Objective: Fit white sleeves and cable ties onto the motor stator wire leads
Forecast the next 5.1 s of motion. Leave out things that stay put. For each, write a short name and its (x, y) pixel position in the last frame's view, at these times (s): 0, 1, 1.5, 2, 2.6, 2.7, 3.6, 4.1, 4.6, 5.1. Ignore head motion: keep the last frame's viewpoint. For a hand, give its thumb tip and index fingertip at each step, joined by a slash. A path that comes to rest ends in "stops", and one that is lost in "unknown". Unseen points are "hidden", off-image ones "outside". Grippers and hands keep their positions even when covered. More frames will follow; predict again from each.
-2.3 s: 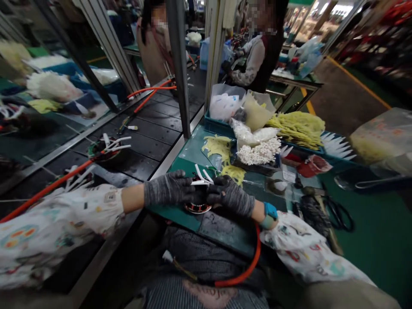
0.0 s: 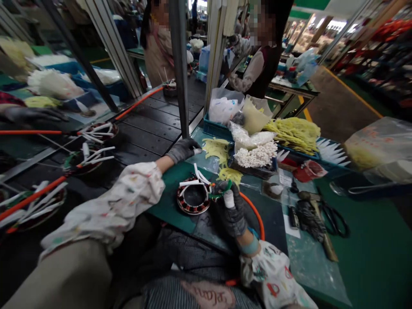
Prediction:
motor stator with orange cable: (193, 196) (193, 196) (196, 196) (196, 197) (192, 194) (193, 195) (205, 210) (202, 211) (209, 210) (209, 200)
left hand: (203, 150)/(198, 151) (202, 142)/(202, 139) (192, 195)/(201, 179) (190, 210)/(202, 206) (186, 185)/(193, 174) (192, 202)/(203, 180) (195, 225)/(209, 197) (202, 230)/(201, 199) (207, 223)/(209, 196) (208, 214)/(210, 185)
right hand: (223, 190)/(214, 185) (213, 201)/(208, 197) (234, 188)/(224, 187) (222, 193)/(215, 190) (188, 204)/(184, 196) (189, 207)/(185, 199) (206, 220)/(206, 204) (205, 225)/(202, 211) (217, 220)/(213, 212) (213, 212)/(210, 204)

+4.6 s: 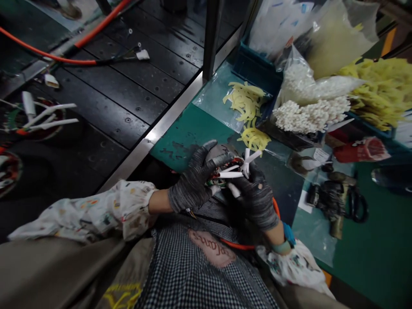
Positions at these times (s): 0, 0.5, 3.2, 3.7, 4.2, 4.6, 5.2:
motor stator with orange cable: (223, 170) (225, 160) (220, 150) (222, 149) (221, 150) (217, 153) (217, 151)
white cable tie: hidden hidden hidden (228, 185) (223, 176) (221, 145) (222, 166)
left hand: (219, 181)/(230, 156) (222, 173)/(233, 143) (217, 166)/(217, 163) (217, 167)/(216, 162) (218, 168)/(217, 163) (220, 166)/(222, 162) (220, 165)/(224, 160)
right hand: (230, 181)/(227, 172) (225, 172)/(224, 163) (269, 187)/(265, 184) unknown

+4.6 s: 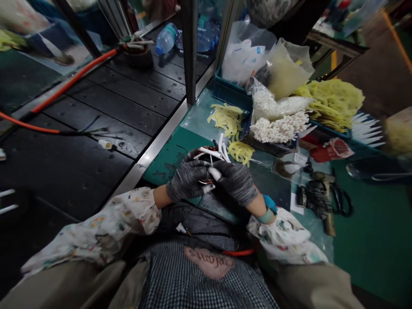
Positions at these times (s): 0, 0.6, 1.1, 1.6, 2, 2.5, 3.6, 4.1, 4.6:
white cable tie: (211, 161) (213, 182) (222, 182) (230, 182) (236, 182) (237, 182) (240, 166) stops
white cable tie: hidden hidden hidden hidden hidden hidden (216, 202) (210, 194) hidden
left hand: (212, 181)/(214, 177) (212, 181)/(216, 175) (211, 180)/(212, 179) (201, 180)/(207, 179) (193, 176)/(197, 180) (205, 187)/(202, 180) (209, 187)/(214, 179) stops
right hand: (209, 168)/(210, 171) (213, 170)/(210, 169) (209, 195)/(207, 196) (220, 157)/(225, 144) (216, 163)/(208, 148) (249, 128)/(248, 125) (236, 224)/(218, 217) (212, 216)/(204, 210) (215, 171)/(207, 171)

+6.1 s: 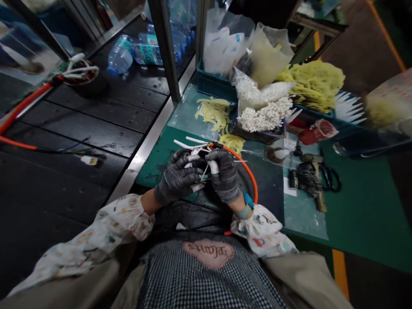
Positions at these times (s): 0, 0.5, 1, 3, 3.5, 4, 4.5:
motor stator with orange cable: (202, 168) (201, 165) (201, 161) (224, 167) stops
small white glue bottle: (281, 154) (278, 154) (233, 184) (245, 180) (270, 179) (276, 152) (285, 152)
dark gray rag: (308, 179) (308, 179) (308, 179) (308, 179) (308, 179) (308, 179) (254, 173)
white cable tie: (229, 158) (227, 159) (227, 159) hidden (246, 179) (246, 182) (243, 180)
white cable tie: (205, 170) (196, 185) (191, 177) (228, 202) (231, 201) (225, 199) (229, 200)
left hand: (200, 181)/(202, 181) (188, 160)/(191, 150) (202, 153)/(199, 143) (240, 156)/(232, 153) (245, 155)/(234, 152) (233, 152)/(228, 151) (243, 154)/(231, 151)
right hand: (216, 157)/(208, 156) (276, 152)/(279, 155) (235, 182)/(233, 175) (237, 180)/(238, 171) (268, 178)/(263, 174) (283, 159)/(290, 146) (258, 180)/(253, 178)

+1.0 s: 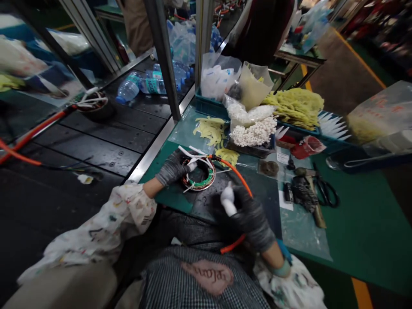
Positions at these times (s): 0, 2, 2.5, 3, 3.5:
motor stator with orange cable: (198, 173) (219, 179) stops
small white glue bottle: (227, 196) (239, 192) (264, 193) (272, 166) (277, 166)
dark gray rag: (304, 193) (304, 193) (304, 193) (304, 193) (249, 186)
white cable tie: (223, 172) hidden (240, 191) (241, 195) (238, 192)
white cable tie: (188, 189) (223, 214) (225, 213) (220, 212) (224, 212)
left hand: (199, 166)/(197, 157) (234, 169)/(227, 166) (238, 168)/(229, 165) (227, 165)/(223, 164) (236, 167)/(226, 164)
right hand: (229, 195)/(228, 187) (232, 193)/(233, 184) (262, 191)/(259, 188) (279, 173)/(285, 161) (253, 193)/(247, 190)

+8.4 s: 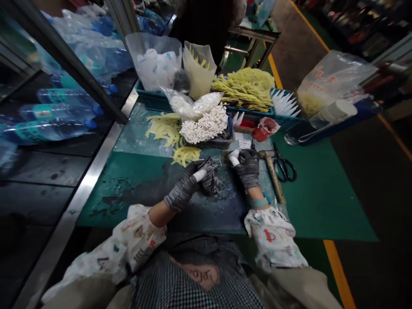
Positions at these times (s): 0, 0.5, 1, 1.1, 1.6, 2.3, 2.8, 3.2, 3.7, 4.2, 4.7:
small white glue bottle: (234, 155) (226, 168) (220, 175) (219, 177) (220, 174) (218, 181) (210, 183) (210, 183) (211, 181) (210, 183) (207, 187)
dark gray rag: hidden (203, 168) (196, 167) (194, 167) (198, 168) (199, 173) (195, 176) (195, 180) (195, 182) (194, 178) (189, 175)
right hand: (231, 155)/(236, 155) (221, 170)/(225, 165) (214, 179)/(215, 172) (212, 181)/(214, 174) (213, 177)/(215, 172) (212, 184)/(213, 177) (205, 189)/(205, 179) (205, 188)/(204, 178) (207, 185)/(205, 177) (205, 186)/(203, 179) (203, 188)/(200, 181)

